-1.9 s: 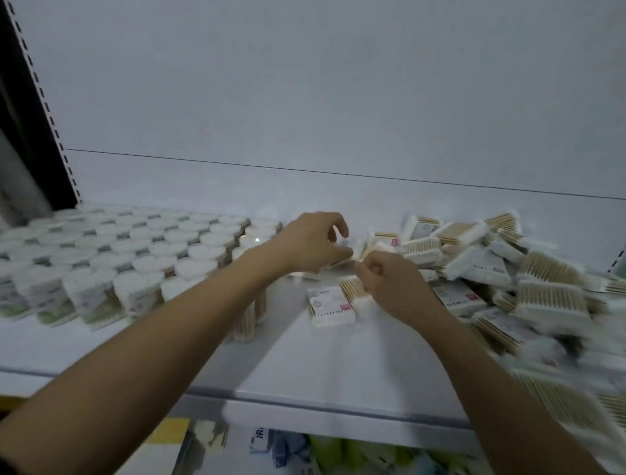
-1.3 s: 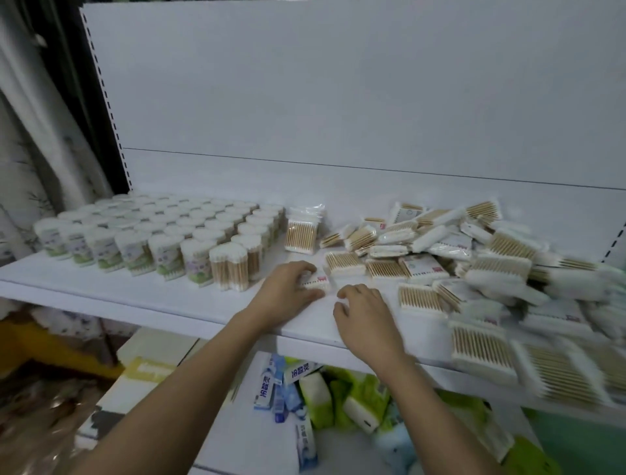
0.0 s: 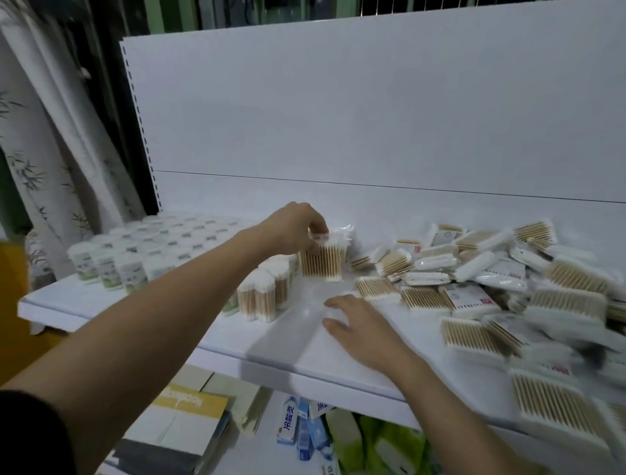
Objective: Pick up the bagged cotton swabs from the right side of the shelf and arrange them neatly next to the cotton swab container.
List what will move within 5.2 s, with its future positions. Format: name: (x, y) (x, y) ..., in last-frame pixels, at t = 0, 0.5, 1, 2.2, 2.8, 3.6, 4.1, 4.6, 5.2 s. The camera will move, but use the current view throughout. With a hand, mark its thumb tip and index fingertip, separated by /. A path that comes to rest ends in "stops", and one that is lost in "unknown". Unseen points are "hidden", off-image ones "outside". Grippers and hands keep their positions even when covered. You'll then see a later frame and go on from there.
bag of cotton swabs: (322, 259) (327, 263) hidden (341, 267) (341, 267) hidden hidden hidden hidden
bag of cotton swabs: (556, 406) (556, 406) (556, 406) (529, 385) (423, 347) (318, 270) (321, 268) stops
bag of cotton swabs: (614, 426) (614, 426) (614, 426) (614, 426) (614, 426) (614, 426) (614, 426) (614, 426) outside
left hand: (320, 249)/(325, 232) (325, 248)/(333, 238) (357, 252)/(361, 248) (522, 438)/(538, 423) (429, 345)/(435, 308) (314, 251)/(324, 247) (314, 250)/(333, 235) (425, 294)/(424, 278) outside
right hand: (325, 316)/(324, 302) (318, 321)/(319, 296) (362, 290)/(357, 296) (564, 396)/(560, 400) (440, 351)/(444, 340) (329, 313)/(327, 302) (328, 314)/(326, 302) (446, 307)/(444, 322) outside

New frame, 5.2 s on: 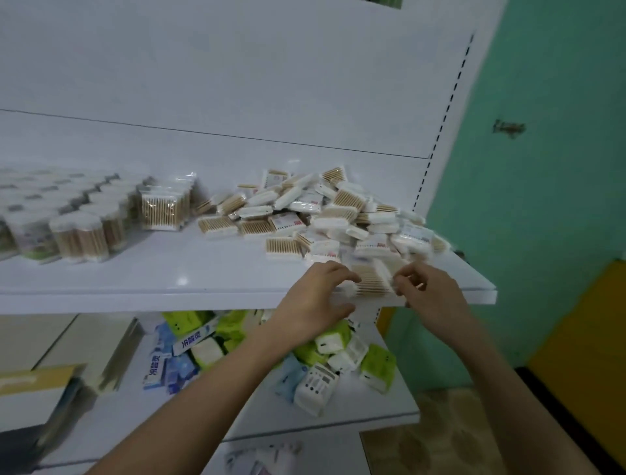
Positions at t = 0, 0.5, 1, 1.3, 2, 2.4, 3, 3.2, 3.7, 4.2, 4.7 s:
bag of cotton swabs: (367, 279) (368, 292) (344, 299) (284, 274) (154, 219) (160, 221) (157, 217) (157, 217) (157, 217) (157, 217) hidden
bag of cotton swabs: (335, 215) (335, 215) (335, 215) (335, 215) (335, 215) (335, 215) (335, 215) (337, 216) (343, 218) (329, 201) (262, 192)
left hand: (355, 305)/(359, 277) (356, 306)/(363, 292) (329, 270)/(340, 252) (299, 270)/(301, 249) (147, 205)/(156, 192) (147, 194)/(163, 193) (245, 199)/(247, 195) (303, 206)/(303, 199) (356, 222)/(341, 204) (333, 213)/(340, 189) (260, 182)/(253, 158)
right hand: (397, 278)/(394, 285) (398, 300)/(376, 322) (370, 307)/(363, 295) (301, 284)/(300, 268) (176, 254)/(180, 243) (181, 256)/(183, 246) (260, 197)/(261, 210) (327, 189)/(328, 201) (365, 210)/(365, 217) (345, 193)/(340, 197) (276, 198)/(269, 196)

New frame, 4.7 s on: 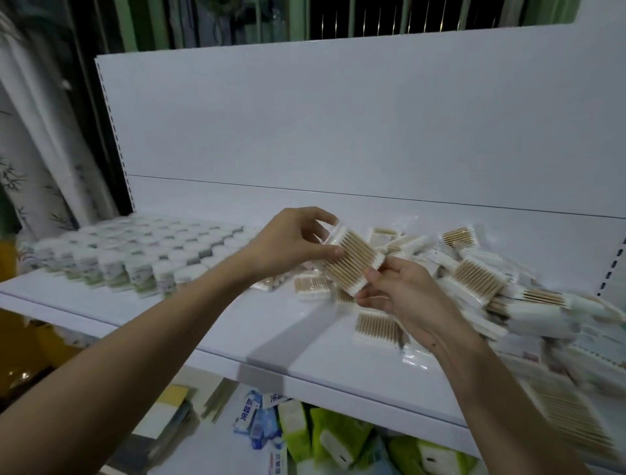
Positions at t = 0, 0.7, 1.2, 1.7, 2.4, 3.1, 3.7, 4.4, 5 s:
bag of cotton swabs: (350, 260) (253, 281) (253, 282) (254, 274) (254, 274) (254, 274) hidden hidden hidden
bag of cotton swabs: (378, 327) (378, 327) (378, 327) (365, 330) (348, 333) (340, 322) (297, 295) (243, 285) (252, 287)
left hand: (343, 253)/(340, 224) (249, 267)/(260, 256) (254, 258)/(267, 235) (319, 315)/(326, 301) (362, 360)/(344, 327) (339, 323)/(341, 275) (281, 291)/(280, 248) (235, 277)/(242, 262) (255, 263)/(272, 241)
right hand: (363, 270)/(357, 266) (273, 314)/(276, 306) (273, 311)/(275, 311) (334, 319)/(329, 332) (378, 347)/(376, 353) (359, 330)/(363, 319) (312, 305)/(315, 289) (267, 316)/(279, 300) (267, 317)/(277, 306)

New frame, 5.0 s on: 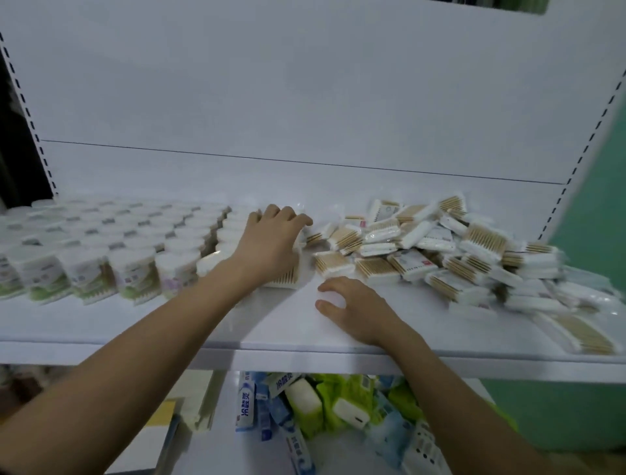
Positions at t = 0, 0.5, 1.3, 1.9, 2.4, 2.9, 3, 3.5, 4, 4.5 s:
bag of cotton swabs: (416, 234) (416, 234) (424, 230) (423, 228) (351, 246) (283, 273) (280, 275) (284, 276) (271, 268) (271, 268)
bag of cotton swabs: hidden hidden hidden hidden hidden (372, 241) (372, 241) (372, 241) (372, 241) (413, 236)
left hand: (296, 244)/(308, 218) (403, 242)/(400, 229) (432, 240)/(423, 224) (428, 223)/(432, 183) (364, 230)/(361, 198) (278, 255)/(287, 241) (275, 252)/(289, 243) (275, 260)/(295, 233) (345, 241)/(354, 227) (365, 244)/(368, 229)
right hand: (317, 300)/(317, 288) (436, 233)/(438, 244) (450, 217)/(446, 235) (448, 219)/(460, 226) (373, 236)/(373, 221) (324, 295)/(318, 299) (328, 292)/(321, 296) (326, 296)/(319, 300) (358, 254)/(363, 264) (413, 234)/(419, 244)

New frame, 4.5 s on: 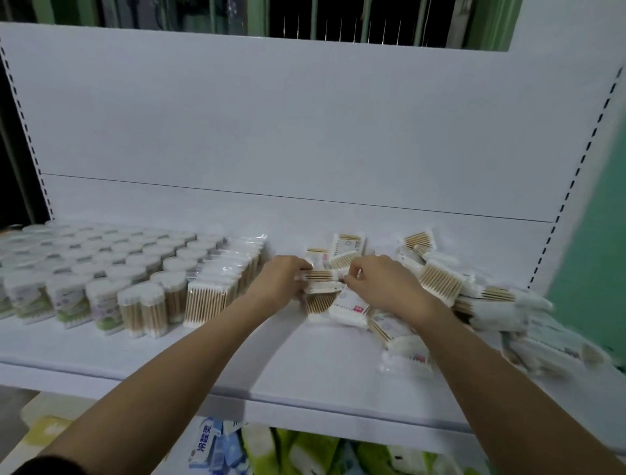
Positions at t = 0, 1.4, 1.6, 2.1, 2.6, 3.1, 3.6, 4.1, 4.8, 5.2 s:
bag of cotton swabs: (321, 277) (245, 297) (196, 315) (187, 317) (195, 312) (201, 307) stops
bag of cotton swabs: (274, 268) (274, 268) (274, 268) (274, 268) (274, 268) (284, 262) (293, 255) (293, 228) (277, 235) (278, 250)
left hand: (304, 280)/(311, 264) (239, 293)/(240, 275) (199, 306)/(205, 278) (186, 284)/(216, 276) (209, 321)/(223, 288) (260, 257)/(272, 245) (275, 254)/(280, 256) (276, 210)/(281, 213) (264, 226)/(268, 215) (268, 234)/(274, 233)
right hand: (346, 272)/(355, 283) (265, 308)/(265, 296) (250, 339)/(259, 318) (251, 340)/(257, 329) (257, 340)/(254, 339) (301, 247)/(298, 251) (307, 242)/(305, 247) (310, 229)/(306, 224) (278, 281)/(281, 287) (252, 321)/(246, 318)

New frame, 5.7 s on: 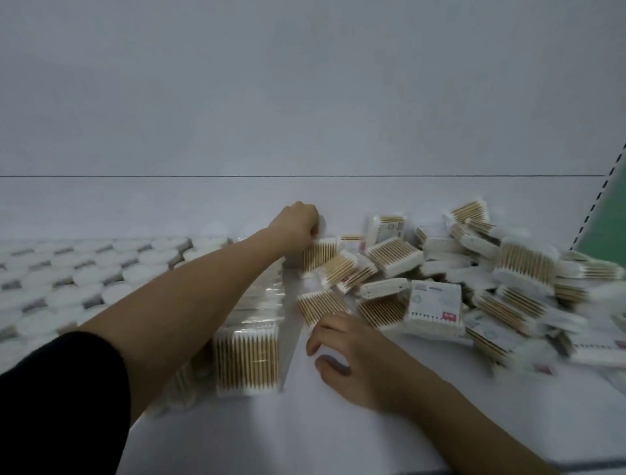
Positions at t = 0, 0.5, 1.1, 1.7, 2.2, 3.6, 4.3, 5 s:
bag of cotton swabs: (434, 308) (434, 308) (434, 308) (446, 306) (476, 288) (326, 225) (310, 245) (313, 263)
bag of cotton swabs: hidden hidden hidden hidden (486, 415) (408, 345) (424, 353) (424, 353)
left hand: (305, 232)/(311, 235) (307, 232)/(316, 222) (427, 290)/(426, 268) (465, 338)/(448, 335) (474, 302)/(490, 280) (319, 222)/(324, 195) (298, 225)/(308, 220) (328, 238)/(329, 210)
right hand: (315, 359)/(307, 354) (320, 350)/(313, 344) (452, 247)/(459, 262) (510, 292)/(491, 278) (511, 310)/(490, 277) (404, 321)/(402, 298) (318, 290)/(319, 276) (346, 255)/(347, 252)

